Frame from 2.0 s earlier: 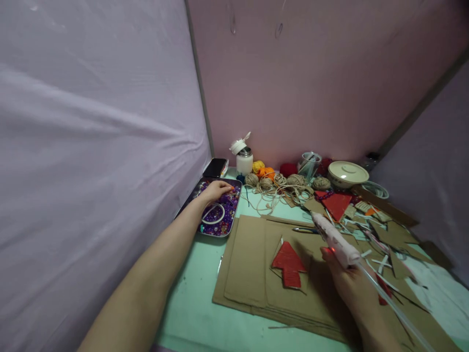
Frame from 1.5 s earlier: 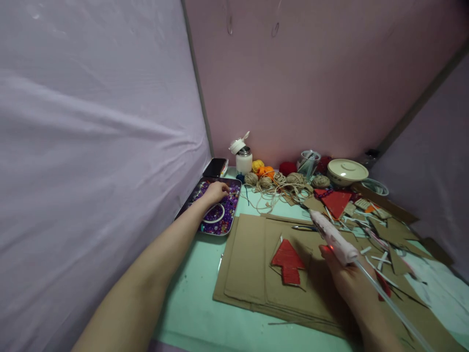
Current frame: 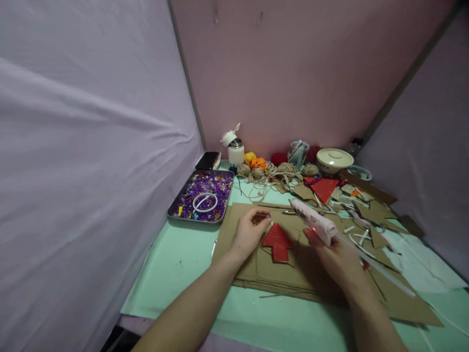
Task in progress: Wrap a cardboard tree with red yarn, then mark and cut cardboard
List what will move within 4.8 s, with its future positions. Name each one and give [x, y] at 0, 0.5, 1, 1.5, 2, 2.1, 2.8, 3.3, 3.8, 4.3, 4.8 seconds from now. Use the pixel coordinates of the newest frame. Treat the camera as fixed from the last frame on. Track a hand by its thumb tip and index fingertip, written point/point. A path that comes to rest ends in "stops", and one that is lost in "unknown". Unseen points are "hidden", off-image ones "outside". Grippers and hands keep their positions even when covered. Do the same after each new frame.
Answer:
pink hot glue gun: [317, 221] [312, 226] [301, 220] [300, 221] [300, 221] [301, 222] [313, 216] [320, 216] [322, 215] [323, 215] [354, 221]
left hand: [270, 220]/[270, 215] [273, 225]/[273, 214] [273, 231]/[274, 215] [272, 230]/[273, 215] [270, 230]/[272, 215] [270, 230]/[272, 215] [276, 223]/[279, 213] [278, 222]/[280, 221] [277, 218]/[278, 222] stops
right hand: [306, 230]/[308, 225] [314, 238]/[313, 239] [304, 232]/[302, 237] [304, 233]/[300, 236] [303, 234]/[300, 237] [303, 234]/[300, 236] [312, 228]/[311, 232] [316, 228]/[314, 229] [317, 228]/[315, 228] [317, 227]/[312, 226] [344, 233]/[336, 229]

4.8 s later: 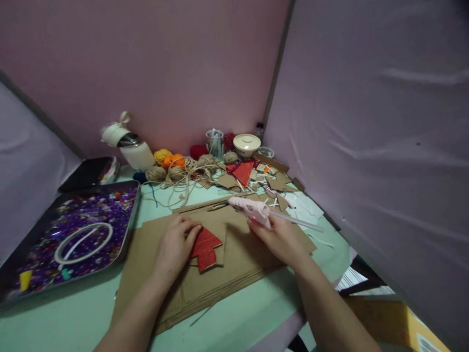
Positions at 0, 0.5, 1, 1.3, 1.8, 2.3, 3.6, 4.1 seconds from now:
pink hot glue gun: [253, 209] [317, 186] [288, 188] [289, 192] stops
red yarn-wrapped cardboard tree: [206, 247] [206, 246] [205, 251] [202, 250] [193, 248] [204, 253] [194, 252] [205, 231]
purple bead: hidden [201, 228] [201, 228] [201, 228] [208, 223] [224, 237] [208, 232] [214, 204]
left hand: [200, 225]/[201, 228] [196, 224]/[195, 218] [204, 247]/[189, 252] [202, 247]/[188, 254] [192, 238]/[183, 247] [207, 251]/[197, 252] [199, 243]/[198, 235] [189, 236]/[191, 224]
right hand: [252, 220]/[248, 216] [322, 199]/[320, 188] [290, 197]/[291, 188] [275, 199]/[278, 187] [209, 239]/[207, 240] [214, 243]/[215, 232] [211, 251]/[211, 231] [221, 224]/[222, 223]

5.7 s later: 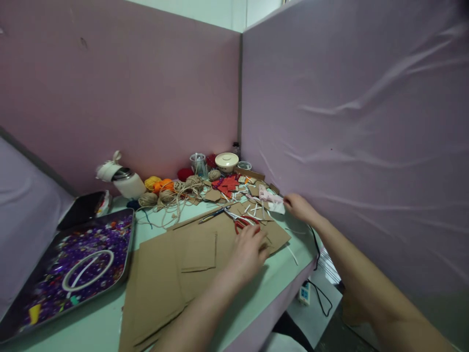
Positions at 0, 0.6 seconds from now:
white tissue: [276, 204] [250, 204]
left hand: [269, 251]/[269, 235] [237, 217]/[225, 209]
right hand: [284, 203]/[284, 206] [262, 197]/[262, 196]

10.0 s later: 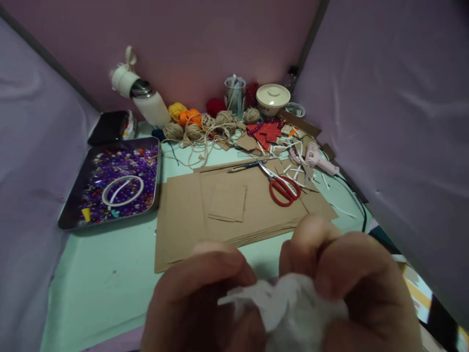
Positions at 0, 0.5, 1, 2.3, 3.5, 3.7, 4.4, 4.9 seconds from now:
white tissue: [289, 311] [332, 279] [347, 268] hidden hidden hidden hidden hidden
small square cardboard piece: [227, 201] [227, 201] [227, 201] [227, 201] [222, 198] [224, 200] [212, 185] [203, 178]

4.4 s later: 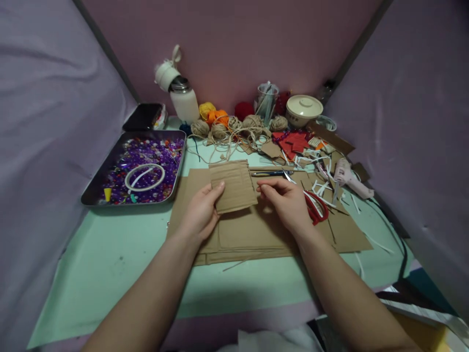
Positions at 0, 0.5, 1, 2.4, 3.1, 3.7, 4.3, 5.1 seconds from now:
small square cardboard piece: [233, 187] [227, 177] [213, 180] [202, 178] [193, 176] [206, 182] [206, 184] [209, 185]
red-handled scissors: [311, 201] [311, 201] [296, 187] [270, 201] [257, 217] [251, 220] stops
left hand: [227, 184]/[232, 180] [222, 179]/[228, 171] [222, 183]/[217, 170] [214, 178]/[206, 167] [214, 180]/[203, 169] [227, 190]/[215, 181] [232, 190]/[223, 183] [233, 192]/[227, 186]
right hand: [263, 187]/[258, 184] [253, 194]/[254, 193] [297, 189]/[298, 186] [251, 222]/[265, 185] [251, 220]/[252, 207] [244, 224]/[246, 212] [247, 223]/[251, 223] [241, 228]/[251, 219]

